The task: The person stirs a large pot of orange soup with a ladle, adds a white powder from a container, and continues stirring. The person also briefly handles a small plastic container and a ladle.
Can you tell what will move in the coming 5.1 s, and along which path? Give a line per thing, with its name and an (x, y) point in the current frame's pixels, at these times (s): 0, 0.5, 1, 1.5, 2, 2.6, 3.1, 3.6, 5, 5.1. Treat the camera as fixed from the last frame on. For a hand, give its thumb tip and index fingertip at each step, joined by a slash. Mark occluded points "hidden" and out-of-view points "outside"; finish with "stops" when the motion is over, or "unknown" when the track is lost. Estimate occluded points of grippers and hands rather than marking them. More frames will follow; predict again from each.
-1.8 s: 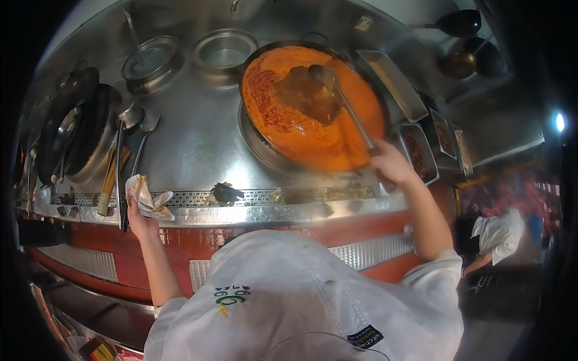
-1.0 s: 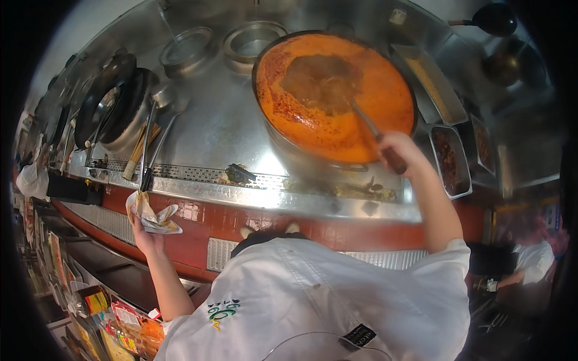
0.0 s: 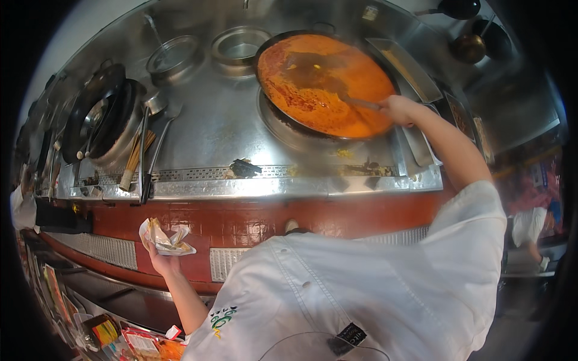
crumpled white seasoning packet: (164, 241) (165, 245) (167, 244) (168, 243) (171, 238) (171, 234) (172, 237) (170, 234) (176, 233) (176, 233)
right hand: (382, 107)/(378, 106) (392, 107)/(390, 105) (381, 103)/(379, 103) (389, 104)/(386, 104) (385, 104)/(381, 105) (386, 103)/(381, 104) stops

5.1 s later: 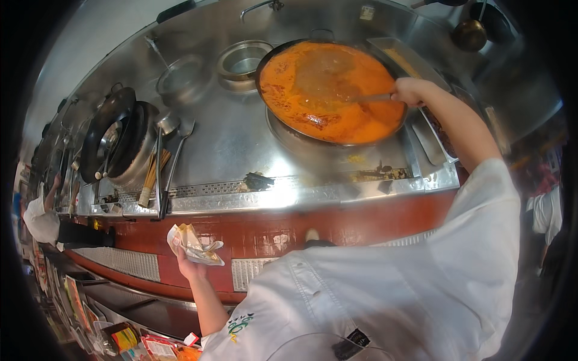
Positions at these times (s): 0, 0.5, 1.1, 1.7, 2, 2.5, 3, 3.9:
long steel ladle with brown handle: (372, 97) (360, 95) (390, 72) (396, 59) (364, 81) (357, 101) (428, 29) (260, 157)
crumpled white seasoning packet: (194, 246) (195, 245) (191, 241) (186, 248) (184, 259) (185, 268) (181, 262) (156, 273)
right hand: (389, 101)/(390, 104) (382, 102)/(378, 99) (426, 101)/(427, 92) (422, 111)/(424, 114) (399, 116)/(402, 110) (383, 116)/(382, 118) (447, 108)/(454, 76) (281, 192)/(283, 173)

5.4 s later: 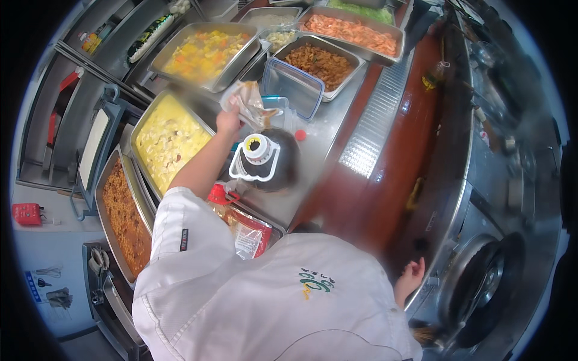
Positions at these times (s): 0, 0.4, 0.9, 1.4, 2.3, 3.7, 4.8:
crumpled white seasoning packet: (247, 104) (251, 120) stops
left hand: (236, 103)/(236, 103) (241, 126)/(243, 122) (206, 86)/(196, 82) (401, 256)/(410, 245) (360, 265)/(359, 261) (350, 315)/(348, 310) (346, 322)/(345, 318)
right hand: (408, 266)/(420, 257) (405, 261)/(415, 252) (400, 284)/(412, 277) (367, 338)/(376, 335) outside outside outside

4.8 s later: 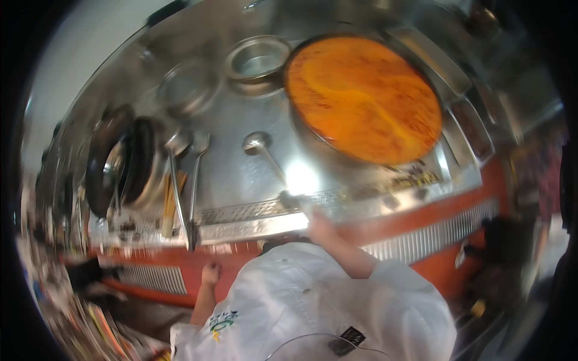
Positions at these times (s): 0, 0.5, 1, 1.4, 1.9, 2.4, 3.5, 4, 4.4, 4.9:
long steel ladle with brown handle: (278, 171) (273, 171) (189, 183) (108, 209) (71, 250) (82, 282) (88, 283) (87, 277) (86, 273) (77, 271)
left hand: (220, 265)/(220, 267) (238, 304)/(239, 304) (213, 316)/(215, 316) (187, 312)/(190, 312) (138, 303)/(141, 303) (103, 297)/(105, 295) (83, 321)/(84, 323) (95, 324)/(98, 326) (93, 329)/(94, 332) (79, 310)/(79, 312)
right hand: (311, 225)/(310, 205) (297, 209)/(294, 192) (201, 242)/(207, 219) (140, 271)/(134, 244) (93, 272)/(89, 263) (87, 280)/(88, 280) (89, 284)/(89, 283) (95, 272)/(94, 273) (87, 273)/(87, 273) (79, 272)/(79, 272)

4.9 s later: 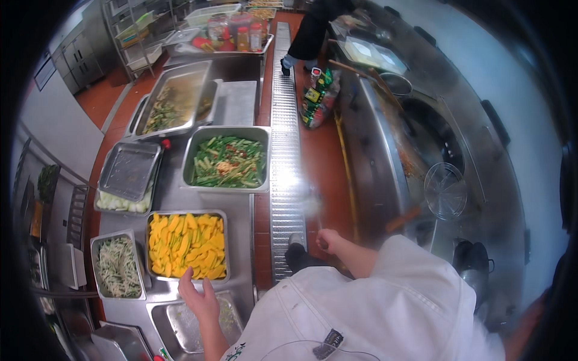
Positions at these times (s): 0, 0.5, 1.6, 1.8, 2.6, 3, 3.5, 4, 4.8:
long steel ladle with brown handle: (319, 221) (323, 162) (391, 48) (390, 52) stops
left hand: (205, 283)/(189, 271) (263, 183)/(256, 169) (283, 93)/(280, 94) (254, 115)/(252, 118) (278, 69)/(278, 71) (262, 90)/(260, 91) (284, 72)/(283, 75) stops
right hand: (317, 236)/(318, 235) (327, 183)/(324, 181) (391, 60)/(390, 59) (388, 61)/(389, 62) (390, 60)/(390, 61) (389, 64)/(389, 64) (384, 64)/(385, 64) (387, 63)/(387, 63) (390, 61)/(386, 60)

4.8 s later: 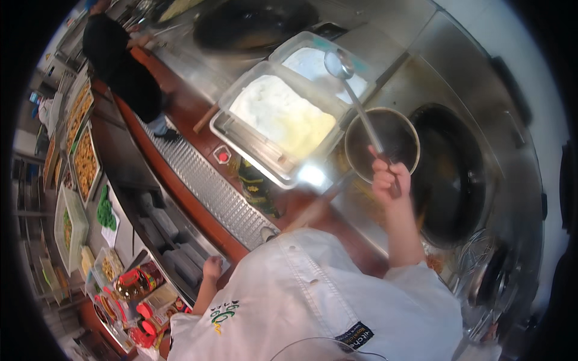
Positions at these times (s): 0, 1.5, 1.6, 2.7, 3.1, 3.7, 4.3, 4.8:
long steel ladle with brown handle: (363, 116) (328, 147) (327, 149) (310, 231) (417, 331) outside outside outside
left hand: (220, 259)/(221, 259) (225, 260)/(225, 259) (225, 260)/(225, 260) (229, 219)/(228, 216) (260, 242)/(257, 237) (355, 307)/(350, 301) (424, 331)/(428, 331) (440, 329)/(440, 330)
right hand: (392, 169)/(370, 149) (363, 203)/(352, 189) (363, 205)/(351, 191) (309, 275)/(302, 256) outside/(384, 341) outside outside outside

